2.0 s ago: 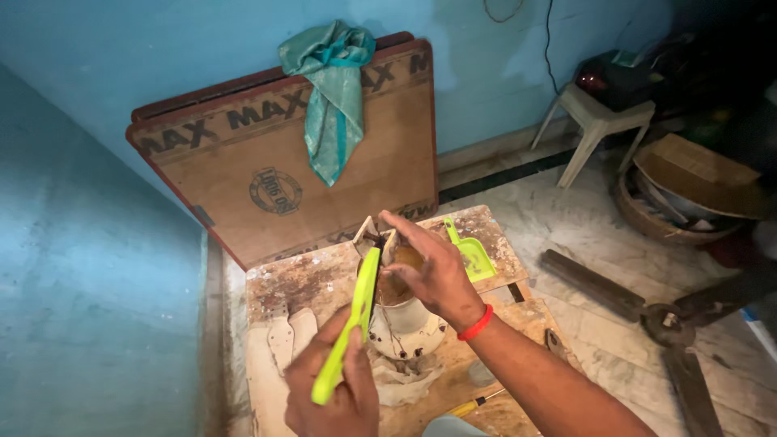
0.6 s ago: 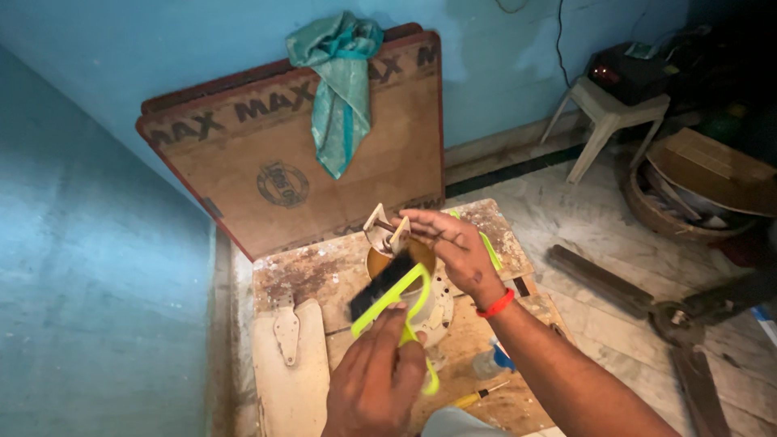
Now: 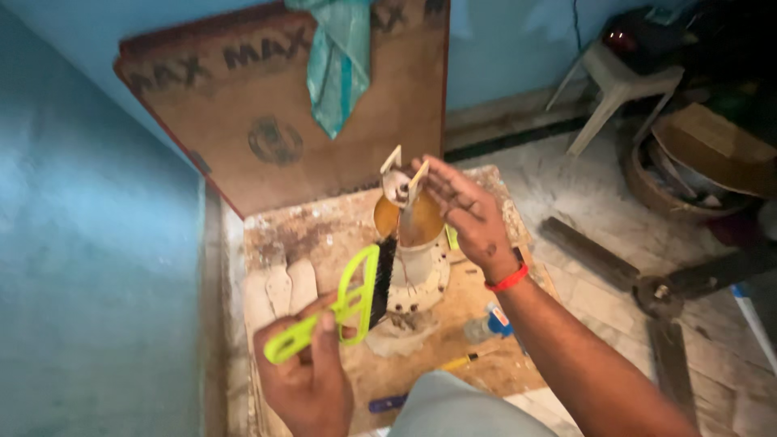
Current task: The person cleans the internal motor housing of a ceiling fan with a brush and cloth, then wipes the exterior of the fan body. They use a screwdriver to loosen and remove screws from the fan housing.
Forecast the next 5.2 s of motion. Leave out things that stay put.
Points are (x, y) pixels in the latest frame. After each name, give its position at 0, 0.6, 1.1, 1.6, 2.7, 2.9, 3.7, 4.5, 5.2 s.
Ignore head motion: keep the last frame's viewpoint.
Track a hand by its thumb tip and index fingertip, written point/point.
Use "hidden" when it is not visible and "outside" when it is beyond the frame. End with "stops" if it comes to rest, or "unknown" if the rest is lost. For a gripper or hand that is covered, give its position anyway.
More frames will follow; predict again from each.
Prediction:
lime green hand brush: (357, 297) (334, 337) (354, 366) (354, 350) (336, 365) (327, 372) stops
cream cleaning cloth: (401, 334) (398, 334) (399, 334) (409, 325) (369, 288) (360, 282) (325, 293) (391, 333) (353, 292)
white fan motor with downrod: (409, 237) (393, 238) stops
left hand: (325, 321)/(305, 322) (314, 345)/(303, 341) (336, 356)/(326, 359) (342, 330)/(325, 322) (320, 282)/(339, 251) (308, 279)/(333, 248) (192, 268)/(199, 253) (374, 317)/(380, 311) (350, 265)/(341, 255)
right hand: (445, 212)/(426, 158) (427, 349)/(420, 345) (423, 337)/(419, 331) (455, 330)/(439, 299) (439, 318)/(444, 283) (419, 295)/(412, 263) (418, 310)/(420, 310) (396, 290)/(389, 266) (425, 224)/(449, 173)

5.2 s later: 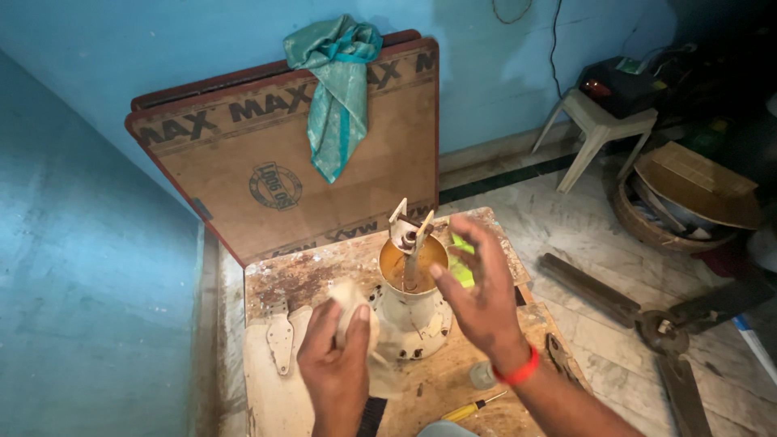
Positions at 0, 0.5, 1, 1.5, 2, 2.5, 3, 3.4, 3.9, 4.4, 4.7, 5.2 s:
cream cleaning cloth: (368, 337) (314, 303) (324, 298) (415, 349) (444, 340) (451, 363) (433, 358) (363, 289) (450, 359) (449, 351) (408, 356) (376, 339)
white fan motor with downrod: (412, 282) (417, 288) (422, 289) (426, 295) (413, 281) (411, 282) (405, 281) (405, 296) (406, 288) (416, 289) (425, 300) (424, 304)
left hand: (362, 311)/(353, 301) (386, 270)/(390, 244) (397, 271)/(401, 249) (410, 265)/(413, 243) (411, 273)/(406, 251) (426, 309)/(418, 288) (419, 285)/(419, 253) (367, 312)/(369, 288) (423, 287)/(418, 271) (398, 287)/(401, 261) (399, 275)/(412, 245) (403, 250)/(418, 240)
right hand: (434, 268)/(454, 220) (411, 243)/(414, 211) (417, 247)/(417, 217) (413, 251)/(412, 215) (403, 261)/(401, 227) (418, 251)/(416, 218) (414, 256)/(408, 226) (419, 251)/(411, 221) (417, 257)/(411, 228) (407, 264)/(401, 221) (414, 263)/(419, 199) (410, 275)/(431, 186)

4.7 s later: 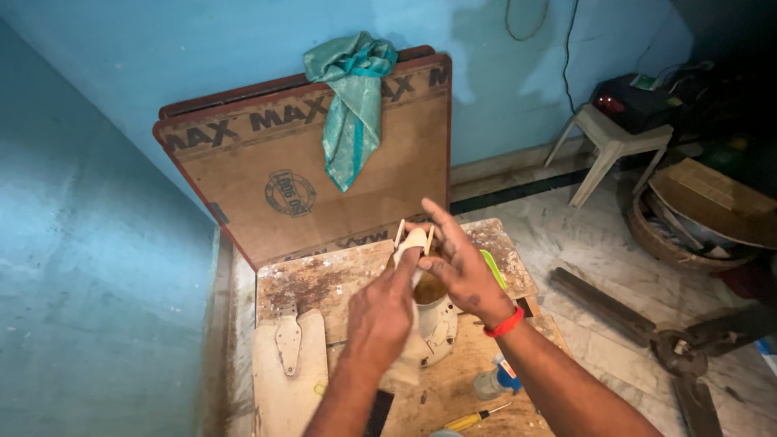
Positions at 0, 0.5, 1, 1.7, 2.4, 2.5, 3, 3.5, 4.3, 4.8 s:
cream cleaning cloth: (410, 352) (380, 334) (423, 332) (417, 333) (411, 340) (413, 339) (405, 344) (411, 354) (345, 318) (326, 296)
white fan motor with downrod: (427, 295) (424, 298) (425, 295) (420, 289) (423, 293) (420, 290) (415, 278) (421, 289) (423, 292) (416, 306)
left hand: (404, 274)/(418, 246) (409, 249)/(423, 241) (408, 263)/(407, 240) (396, 274)/(395, 248) (403, 293)/(408, 270) (390, 292)/(395, 275) (377, 294)/(365, 274) (378, 288)/(383, 265) (410, 297)/(415, 262) (392, 284)/(398, 256)
right hand: (419, 263)/(425, 201) (415, 274)/(437, 189) (419, 267)/(441, 189) (409, 272)/(426, 193) (423, 269)/(430, 192) (418, 270)/(423, 198) (428, 251)/(415, 202) (448, 214)/(419, 211) (423, 229)/(401, 221) (414, 239)/(394, 228)

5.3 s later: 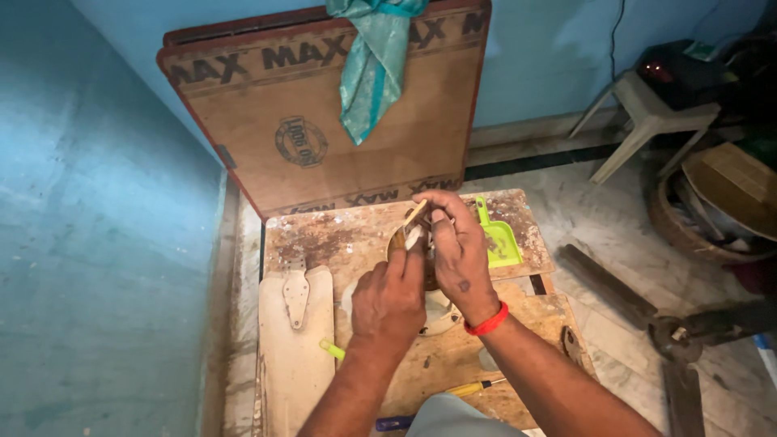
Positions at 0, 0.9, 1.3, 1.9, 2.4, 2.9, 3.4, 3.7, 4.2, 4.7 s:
cream cleaning cloth: (350, 301) (466, 341) (358, 314) (368, 311) (386, 301) (451, 325) (432, 238) (439, 232) (441, 334) (439, 239)
white fan motor with downrod: (429, 273) (412, 262) (418, 265) (439, 251) (437, 246) (445, 253) (441, 258) (438, 248) (440, 258) (440, 259)
left hand: (416, 274)/(418, 255) (427, 261)/(440, 251) (428, 289)/(437, 260) (441, 274)/(438, 250) (446, 248)/(440, 228) (412, 259)/(421, 246) (447, 263)/(442, 242) (455, 251)/(456, 226) (434, 263)/(438, 240) (440, 266)/(428, 232)
right hand: (440, 216)/(421, 202) (447, 221)/(423, 213) (446, 217)/(420, 213) (467, 176)/(445, 185) (464, 180)/(441, 186) (464, 180)/(443, 188) (456, 191)/(434, 200) (464, 191)/(438, 199) (454, 198)/(432, 207) (453, 199)/(431, 205)

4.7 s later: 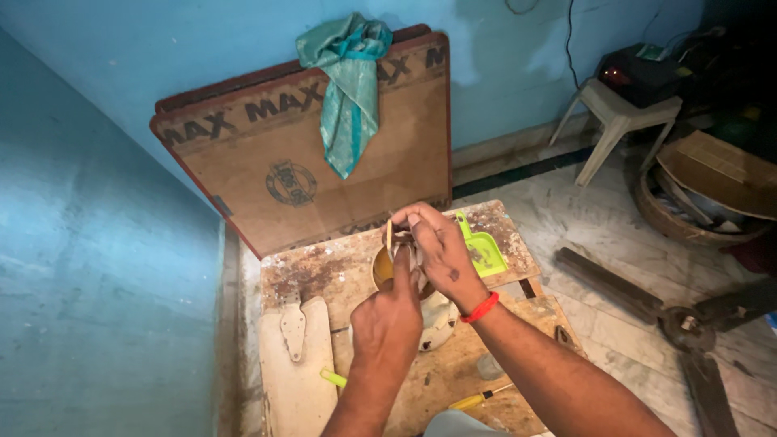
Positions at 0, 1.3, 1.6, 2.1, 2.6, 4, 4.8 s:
cream cleaning cloth: (410, 255) (421, 366) (407, 304) (375, 223) (417, 295) (408, 275) (414, 269)
left hand: (414, 281)/(399, 250) (398, 315)/(377, 275) (378, 271)/(361, 237) (390, 238)/(380, 223) (381, 244)/(384, 238) (416, 290)/(410, 270) (418, 282)/(405, 266)

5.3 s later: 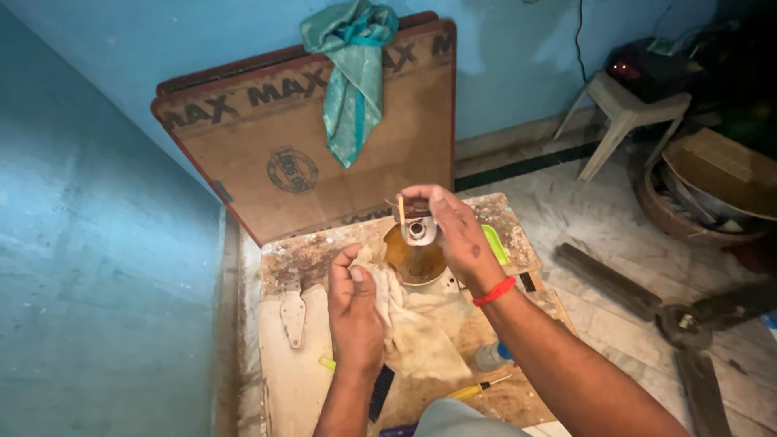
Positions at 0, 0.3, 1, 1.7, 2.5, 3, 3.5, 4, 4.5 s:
cream cleaning cloth: (410, 328) (411, 315) (460, 260) (414, 254) (430, 260) (463, 286) (462, 327) (439, 321) (431, 351)
white fan motor with downrod: (415, 265) (418, 258) (431, 249) (412, 262) (413, 258) (417, 261) (426, 249) stops
left hand: (358, 268)/(363, 249) (360, 262)/(374, 250) (415, 207)/(398, 175) (389, 205)/(402, 204) (389, 202)/(404, 196) (405, 186)/(411, 180) (417, 294)/(418, 279) (419, 305)/(419, 309) (389, 307)/(400, 311)
right hand: (436, 189)/(404, 196) (456, 192)/(431, 173) (478, 231)/(491, 205) (417, 247)/(421, 221) (423, 190)/(403, 182) (497, 239)/(474, 229) (497, 284)/(462, 275) (472, 303)/(456, 323) (485, 333)/(485, 321)

